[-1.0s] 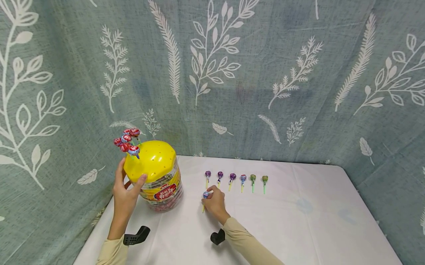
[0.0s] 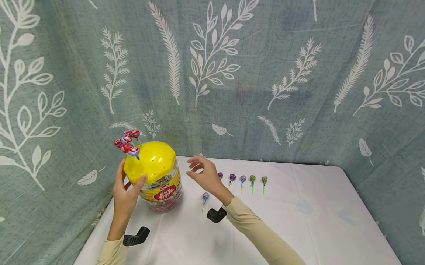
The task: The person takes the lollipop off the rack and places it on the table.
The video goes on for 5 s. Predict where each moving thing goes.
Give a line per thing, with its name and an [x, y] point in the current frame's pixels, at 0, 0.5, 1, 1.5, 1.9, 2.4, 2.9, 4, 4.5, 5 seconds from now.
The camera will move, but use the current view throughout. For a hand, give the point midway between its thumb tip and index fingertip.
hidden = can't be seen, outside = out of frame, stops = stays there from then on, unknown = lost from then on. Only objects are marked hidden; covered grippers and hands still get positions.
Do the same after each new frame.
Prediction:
blue and red lollipop with yellow stick: [135, 152] [135, 152] [135, 152] [134, 152] [135, 149] [148, 144] [163, 150] [201, 163] [209, 175] [215, 186]
right hand: [180, 167] [164, 156] [142, 150] [128, 153] [129, 150] [140, 145] [157, 151] [194, 164] [202, 175] [207, 185]

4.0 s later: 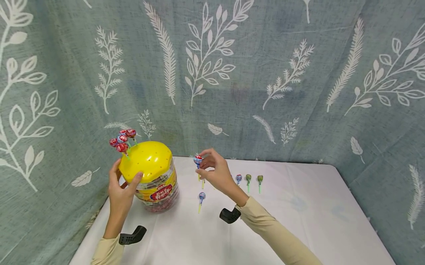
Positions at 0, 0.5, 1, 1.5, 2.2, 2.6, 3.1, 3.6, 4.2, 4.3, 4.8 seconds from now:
blue and red lollipop with yellow stick: [198, 161] [205, 174] [212, 184] [214, 197] [214, 200] [211, 204] stops
right hand: [190, 163] [198, 174] [203, 185] [206, 195] [206, 199] [201, 182] [186, 168] [166, 157] [132, 147] [129, 147] [115, 151]

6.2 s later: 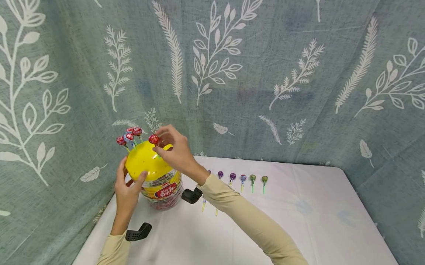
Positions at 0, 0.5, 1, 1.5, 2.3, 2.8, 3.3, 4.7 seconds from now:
red lollipop with green stick: [154, 141] [170, 147] [189, 153] [203, 162] [220, 175] [227, 181] [231, 187] [228, 199]
right hand: [148, 141] [163, 147] [180, 154] [195, 163] [211, 176] [218, 182] [221, 188] [221, 198]

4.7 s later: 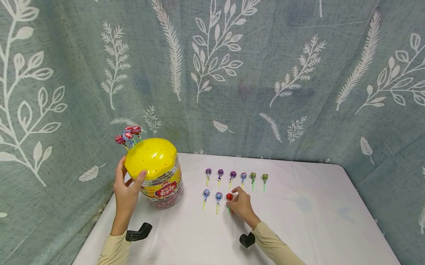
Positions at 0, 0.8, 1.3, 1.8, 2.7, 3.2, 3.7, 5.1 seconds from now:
dark red lollipop with green stick: [137, 131] [137, 131] [137, 131] [137, 131] [137, 131] [137, 131] [137, 131] [176, 133]
right hand: [221, 197] [213, 180] [199, 162] [185, 149] [152, 135] [134, 133] [130, 132] [168, 133]

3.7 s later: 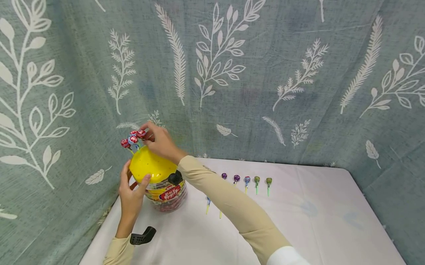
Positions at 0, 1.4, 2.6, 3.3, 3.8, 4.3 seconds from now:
dark red lollipop with green stick: [141, 135] [180, 136] [213, 159] [225, 174] [233, 182] [238, 189]
right hand: [135, 135] [172, 136] [206, 159] [217, 174] [225, 182] [229, 188]

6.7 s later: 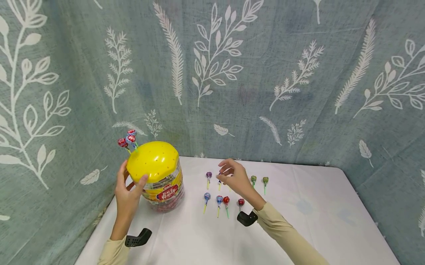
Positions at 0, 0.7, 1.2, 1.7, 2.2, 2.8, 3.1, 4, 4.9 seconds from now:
pink and blue lollipop with green stick: [131, 140] [131, 140] [131, 140] [131, 140] [130, 140] [130, 139] [133, 134] [162, 132] [196, 145]
right hand: [210, 171] [183, 150] [158, 141] [136, 138] [122, 141] [123, 140] [125, 134] [157, 133] [190, 145]

